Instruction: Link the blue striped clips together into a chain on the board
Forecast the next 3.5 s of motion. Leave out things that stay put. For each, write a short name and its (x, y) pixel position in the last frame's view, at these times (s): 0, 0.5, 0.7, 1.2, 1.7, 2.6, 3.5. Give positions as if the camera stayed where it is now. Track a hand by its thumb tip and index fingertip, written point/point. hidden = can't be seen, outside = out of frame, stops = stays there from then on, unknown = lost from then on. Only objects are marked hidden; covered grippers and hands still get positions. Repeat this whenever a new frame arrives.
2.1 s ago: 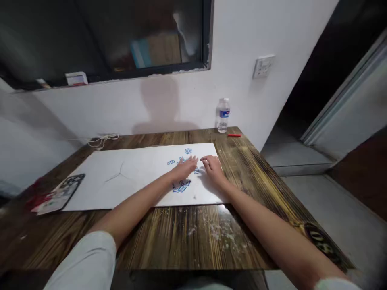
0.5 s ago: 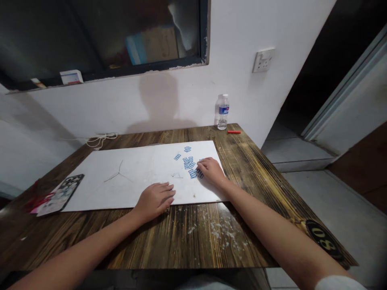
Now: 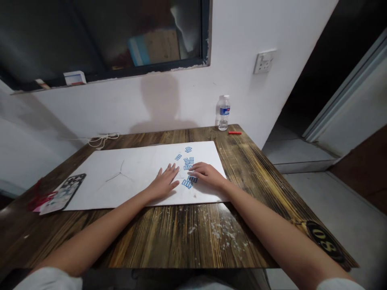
blue striped clip: hidden (198, 161) (196, 161) (190, 166) stops
left hand: (179, 182)/(180, 168) (193, 163)/(195, 161) (192, 163)/(195, 160) (200, 212)/(206, 184) (161, 206)/(172, 200) (178, 161)/(179, 161) (180, 183)/(174, 167)
right hand: (193, 173)/(188, 177) (201, 160)/(197, 164) (200, 160)/(197, 165) (202, 159)/(198, 164) (201, 161)/(198, 167) (198, 164)/(196, 168) (190, 182)/(187, 185)

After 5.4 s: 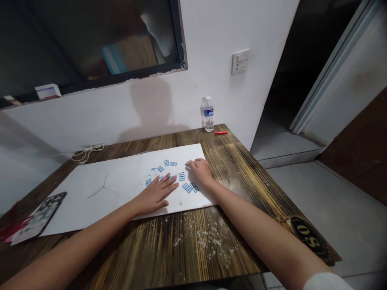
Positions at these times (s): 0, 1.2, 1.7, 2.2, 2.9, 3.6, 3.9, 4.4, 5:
blue striped clip: hidden hidden hidden hidden (194, 188) (192, 186) (184, 181) (167, 190) (161, 178)
left hand: (171, 205)/(179, 184) (165, 193)/(170, 182) (164, 199)/(171, 191) (169, 192)/(171, 177) (165, 190)/(171, 187) (164, 189)/(170, 186) (164, 190)/(169, 187) (166, 190)/(166, 190) (161, 182)/(161, 178)
right hand: (190, 161)/(185, 166) (176, 190)/(172, 184) (178, 183)/(176, 184) (177, 185)/(175, 180) (193, 191)/(189, 181) (195, 195)/(194, 185) (183, 189)/(183, 179) (168, 192)/(170, 183) (192, 194)/(185, 186)

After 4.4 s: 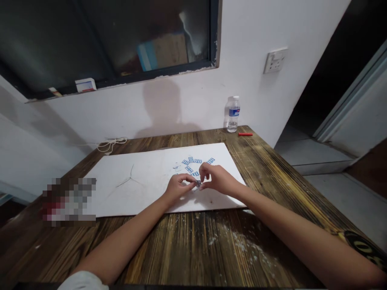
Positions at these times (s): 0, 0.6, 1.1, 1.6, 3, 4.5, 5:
blue striped clip: (198, 184) (190, 172) (187, 168) (186, 169) (191, 171) (193, 171) (189, 168)
left hand: (197, 183)/(196, 183) (191, 175)/(189, 171) (188, 171)/(186, 168) (187, 171)/(185, 168) (191, 176)/(190, 174) (193, 178)/(190, 178) (189, 173)/(186, 172)
right hand: (200, 185)/(201, 177) (221, 190)/(212, 182) (220, 188)/(213, 182) (216, 183)/(213, 183) (197, 168)/(197, 167) (194, 176)/(194, 167) (202, 161)/(204, 159)

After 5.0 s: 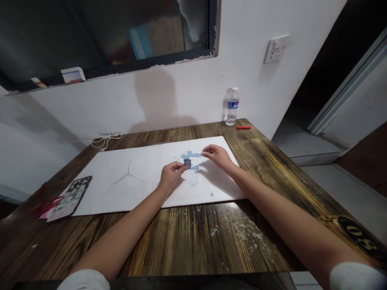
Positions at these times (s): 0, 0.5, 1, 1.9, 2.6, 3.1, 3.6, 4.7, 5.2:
blue striped clip: (187, 163) (184, 160) (184, 161) (185, 161) (187, 162) (187, 162) (182, 159) stops
blue striped clip: (209, 156) (209, 156) (207, 155) (189, 161) hidden hidden hidden hidden hidden
blue striped clip: (197, 155) (197, 155) (197, 155) (197, 155) (197, 155) (197, 155) hidden (196, 165) (197, 166)
right hand: (201, 155)/(203, 153) (210, 158)/(209, 155) (211, 156)/(209, 157) (194, 165)/(191, 167) (193, 169)/(192, 173) (191, 170)/(190, 173) (196, 165)/(195, 153) (199, 167)/(199, 167) (200, 168)/(200, 169)

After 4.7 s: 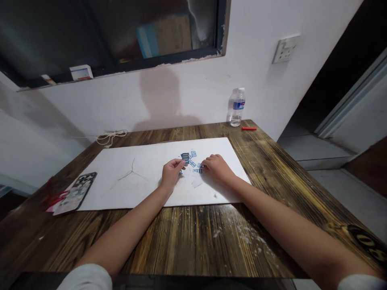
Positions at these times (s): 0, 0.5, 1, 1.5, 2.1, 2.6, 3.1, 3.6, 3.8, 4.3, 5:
blue striped clip: (185, 157) (186, 157) (186, 157) (186, 157) (186, 157) (186, 158) (187, 159) (193, 163) (193, 163) (192, 162) (188, 159)
left hand: (186, 161)/(185, 163) (186, 162)/(186, 163) (187, 162)/(186, 163) (187, 162)/(186, 163) (187, 162)/(186, 163) (187, 162)/(186, 163) (188, 163)/(187, 164) (193, 166)/(191, 169) (193, 167)/(192, 170) (193, 167)/(189, 168) (189, 163)/(186, 165)
right hand: (203, 167)/(202, 167) (203, 168)/(203, 169) (204, 169)/(204, 166) (203, 168)/(204, 166) (202, 168)/(204, 166) (202, 168)/(202, 165) (198, 163)/(198, 163) (195, 163)/(197, 166) (195, 163)/(198, 165) (193, 168)/(196, 170) (200, 185)/(197, 181)

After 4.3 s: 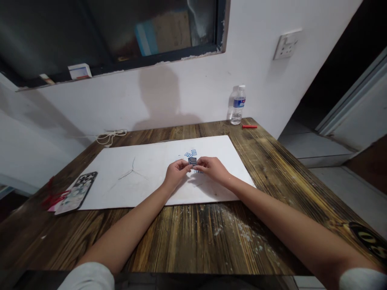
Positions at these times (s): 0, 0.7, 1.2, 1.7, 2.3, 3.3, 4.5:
blue striped clip: hidden hidden (199, 173) (192, 166) hidden hidden hidden
right hand: (193, 167)/(196, 168) (201, 184)/(198, 179) (200, 177)/(196, 176) (194, 167)/(193, 169) (197, 167)/(191, 165) (201, 180)/(196, 175) (201, 180)/(197, 178)

